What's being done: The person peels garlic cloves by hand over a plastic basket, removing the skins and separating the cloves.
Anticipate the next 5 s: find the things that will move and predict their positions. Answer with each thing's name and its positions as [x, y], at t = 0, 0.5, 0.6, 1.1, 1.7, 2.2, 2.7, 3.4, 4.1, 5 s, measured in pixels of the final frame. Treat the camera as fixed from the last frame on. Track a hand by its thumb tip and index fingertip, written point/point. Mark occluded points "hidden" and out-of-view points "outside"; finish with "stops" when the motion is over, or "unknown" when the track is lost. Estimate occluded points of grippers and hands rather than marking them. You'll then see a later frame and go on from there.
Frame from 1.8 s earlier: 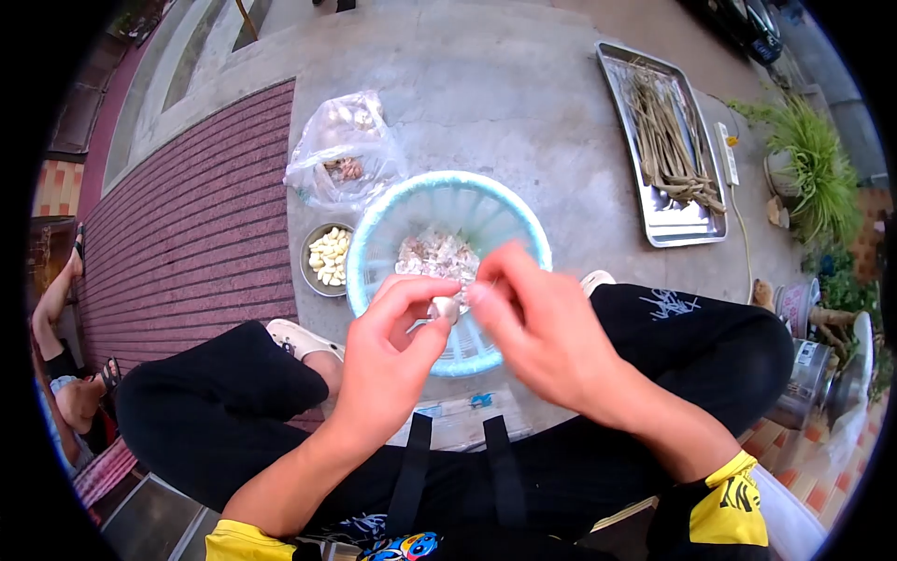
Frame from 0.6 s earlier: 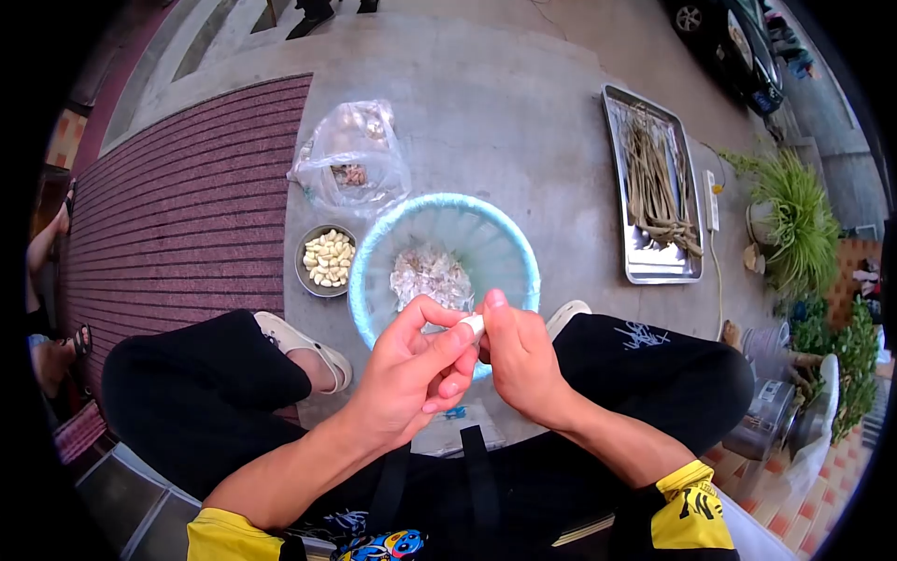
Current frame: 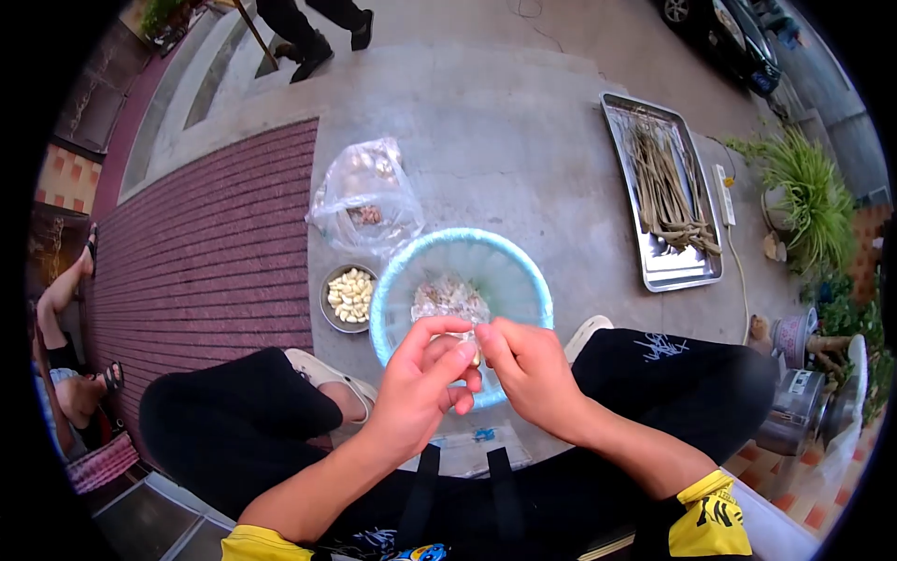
clear plastic bag of garlic: [364, 201] [364, 201] [364, 201] [364, 201] [364, 201] [364, 201] [364, 201] [364, 201] [342, 198] [345, 200]
left hand: [465, 350]/[468, 333] [455, 338]/[460, 316] [453, 339]/[456, 315] [456, 341]/[459, 313] [459, 358]/[457, 315] [460, 353]/[469, 314] [365, 289]/[375, 309] [333, 263]/[341, 276] [338, 163]/[347, 167] [375, 195]/[374, 191]
right hand: [481, 331]/[491, 353] [490, 332]/[486, 316] [483, 336]/[481, 317] [491, 329]/[488, 312] [475, 348]/[462, 322] [481, 352]/[483, 335] [470, 365]/[485, 365] [489, 385]/[494, 365] [531, 294]/[540, 281] [517, 276]/[520, 264]

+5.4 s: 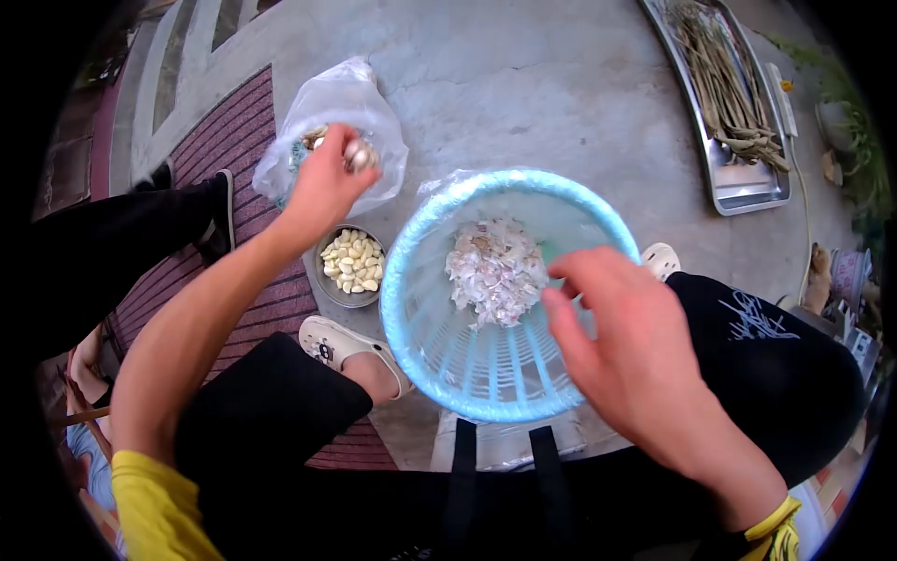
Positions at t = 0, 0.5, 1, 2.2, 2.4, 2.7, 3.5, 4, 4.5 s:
partial garlic bulb: [359, 154] [515, 388] [532, 359] [494, 397] [484, 396] [508, 403] [530, 397] [528, 408] [527, 410]
garlic clove: hidden hidden hidden [544, 328] [552, 335] [523, 339] [552, 342] [558, 340] [550, 344]
left hand: [373, 169]/[357, 140] [531, 414]/[527, 354] [537, 385]/[539, 324] [502, 341]/[510, 340] [500, 341]/[519, 342] [522, 346]/[536, 340] [551, 353]/[555, 338] [554, 358]/[558, 330] [552, 357]/[558, 331]
right hand: [557, 305]/[571, 291] [526, 431]/[541, 385] [540, 381]/[537, 359] [556, 328]/[537, 323] [564, 320]/[554, 312] [544, 349]/[550, 333] [564, 337]/[581, 342] [578, 339]/[586, 337] [576, 351]/[571, 336]

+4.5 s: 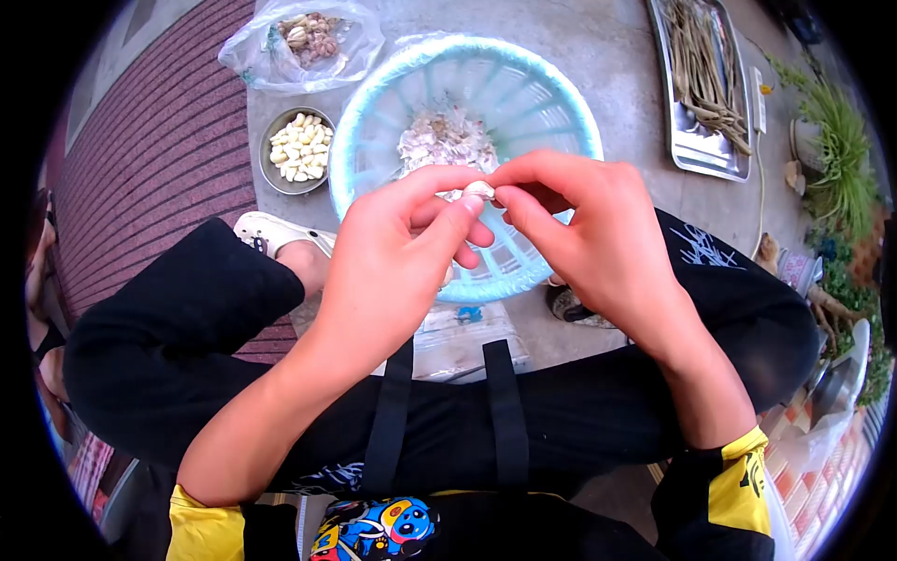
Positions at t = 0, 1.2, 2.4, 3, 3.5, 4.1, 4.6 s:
partial garlic bulb: [446, 275] [445, 278] [434, 254] [432, 253] [423, 254] [438, 258] [432, 246]
left hand: [481, 201]/[490, 184] [472, 208]/[483, 196] [460, 187]/[477, 204] [458, 173]/[461, 197] [455, 187]/[478, 191] [463, 183]/[482, 178] [457, 179]/[479, 176]
right hand: [511, 197]/[505, 185] [500, 199]/[500, 195] [491, 211]/[492, 194] [493, 215]/[504, 212] [499, 198]/[506, 192] [506, 194]/[497, 193] [521, 190]/[528, 180]

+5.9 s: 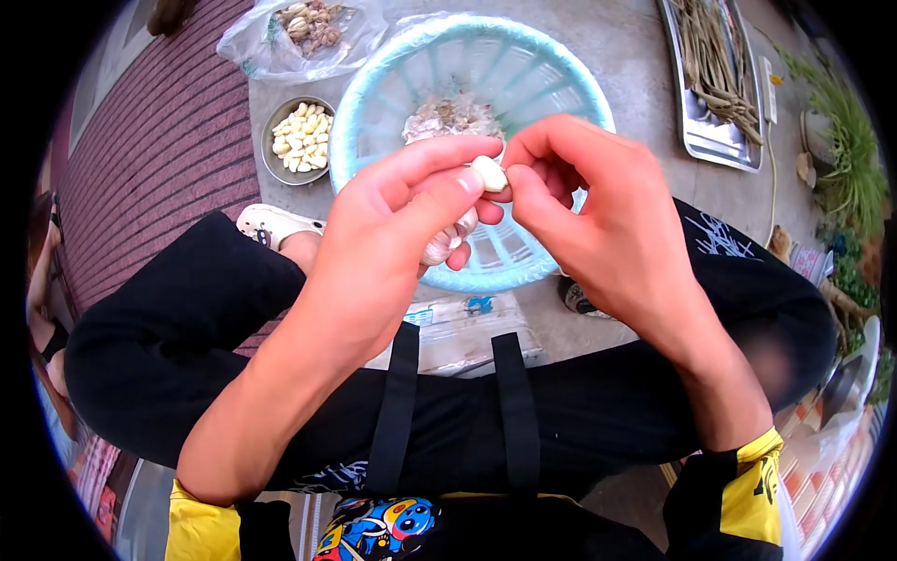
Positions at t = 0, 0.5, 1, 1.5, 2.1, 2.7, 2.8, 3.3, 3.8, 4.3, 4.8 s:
partial garlic bulb: [447, 237] [436, 218] [423, 209] [452, 234] [439, 235] [410, 208] [406, 203] [424, 215] [403, 215] [409, 215] [414, 210]
garlic clove: [489, 174] [482, 162] [483, 173] [481, 181] [482, 169] [469, 158] [474, 159] [486, 166] [477, 164] stops
left hand: [478, 177]/[497, 148] [469, 165]/[481, 144] [473, 175]/[484, 157] [462, 153]/[491, 177] [459, 165]/[475, 151] [462, 180]/[465, 143] [473, 185]/[472, 137] [469, 200]/[482, 148] [466, 198]/[467, 163] [476, 198]/[468, 166] [474, 193]/[462, 154]
right hand: [518, 179]/[519, 166] [529, 177]/[531, 165] [514, 183]/[522, 181] [491, 151]/[502, 192] [501, 121]/[496, 199] [493, 176]/[487, 135] [494, 179]/[488, 138] [499, 172]/[500, 163] [505, 165]/[498, 167] [508, 168]/[475, 159] [511, 176]/[507, 170]

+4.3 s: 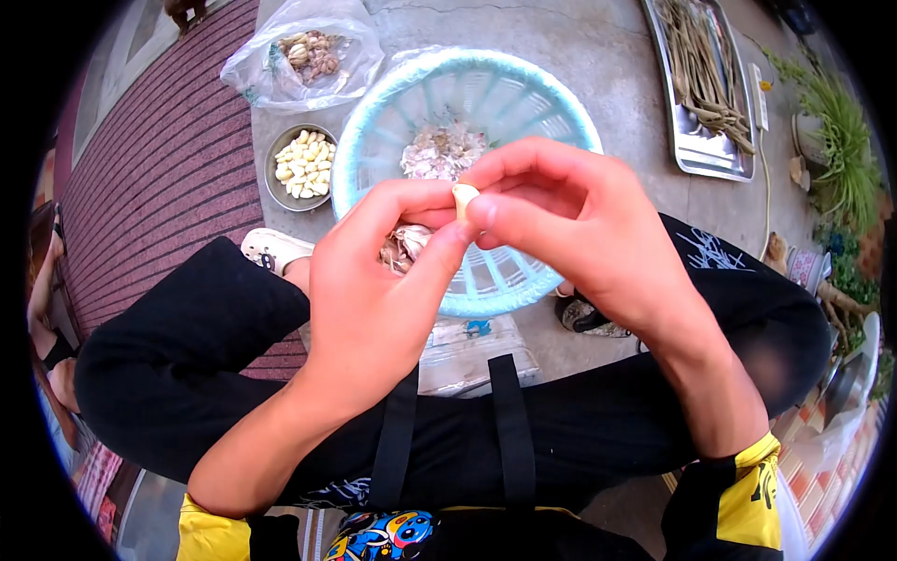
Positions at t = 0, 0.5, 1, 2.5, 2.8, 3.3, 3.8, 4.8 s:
partial garlic bulb: [405, 248] [410, 244] [444, 260] [426, 244] [469, 233] [465, 243] [422, 242] [435, 276]
pinkish garlic clove: hidden hidden hidden hidden hidden hidden [504, 188] [493, 212]
left hand: [466, 231]/[458, 201] [464, 226]/[452, 190] [459, 204]/[470, 162] [387, 161]/[448, 166] [429, 148]/[507, 204] [447, 165]/[502, 188] [426, 153]/[473, 180] [472, 202]/[495, 187]
right hand: [494, 204]/[465, 195] [497, 211]/[494, 204] [521, 198]/[531, 201] [429, 273]/[440, 233] [451, 264]/[456, 209] [464, 221]/[449, 209] [495, 186]/[464, 180] [488, 184]/[498, 188]

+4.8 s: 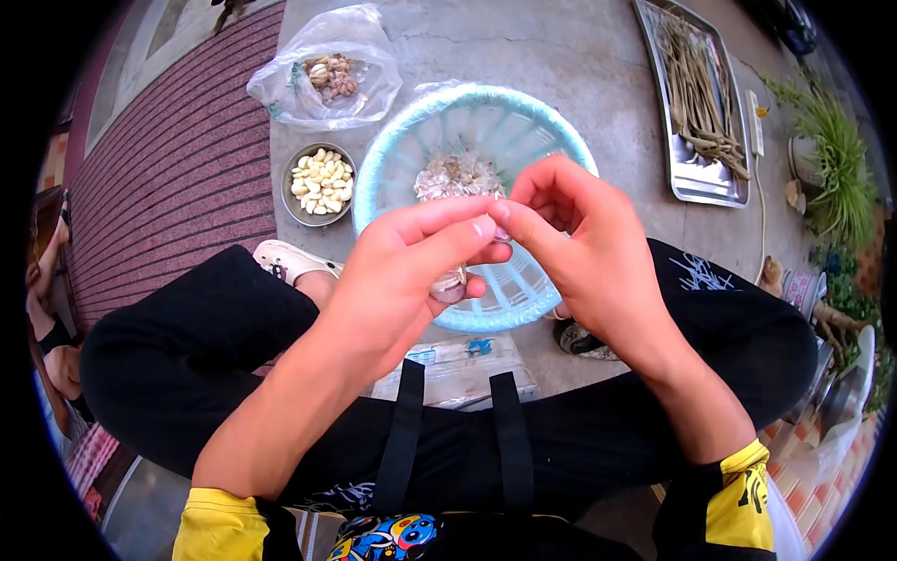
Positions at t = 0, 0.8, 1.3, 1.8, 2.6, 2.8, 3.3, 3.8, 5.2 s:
partial garlic bulb: [448, 285] [447, 305] [447, 318] [423, 260] [441, 279] [446, 277] [437, 271] [437, 272] [454, 297]
pinkish garlic clove: [500, 231] [487, 263] [488, 291] [464, 237] [482, 232] [488, 236] [475, 225] [473, 229] [490, 228]
left hand: [484, 221]/[503, 211] [476, 281]/[484, 260] [484, 299]/[479, 285] [469, 243]/[467, 227] [464, 207]/[484, 220] [470, 212]/[496, 222] [459, 194]/[477, 201] [460, 195]/[485, 212] [470, 222]/[479, 234]
right hand: [497, 207]/[505, 211] [498, 262]/[500, 294] [503, 283]/[508, 328] [514, 248]/[514, 245] [508, 245]/[500, 223] [506, 241]/[503, 224] [503, 240]/[504, 217] [532, 194]/[540, 195] [504, 183]/[486, 255]

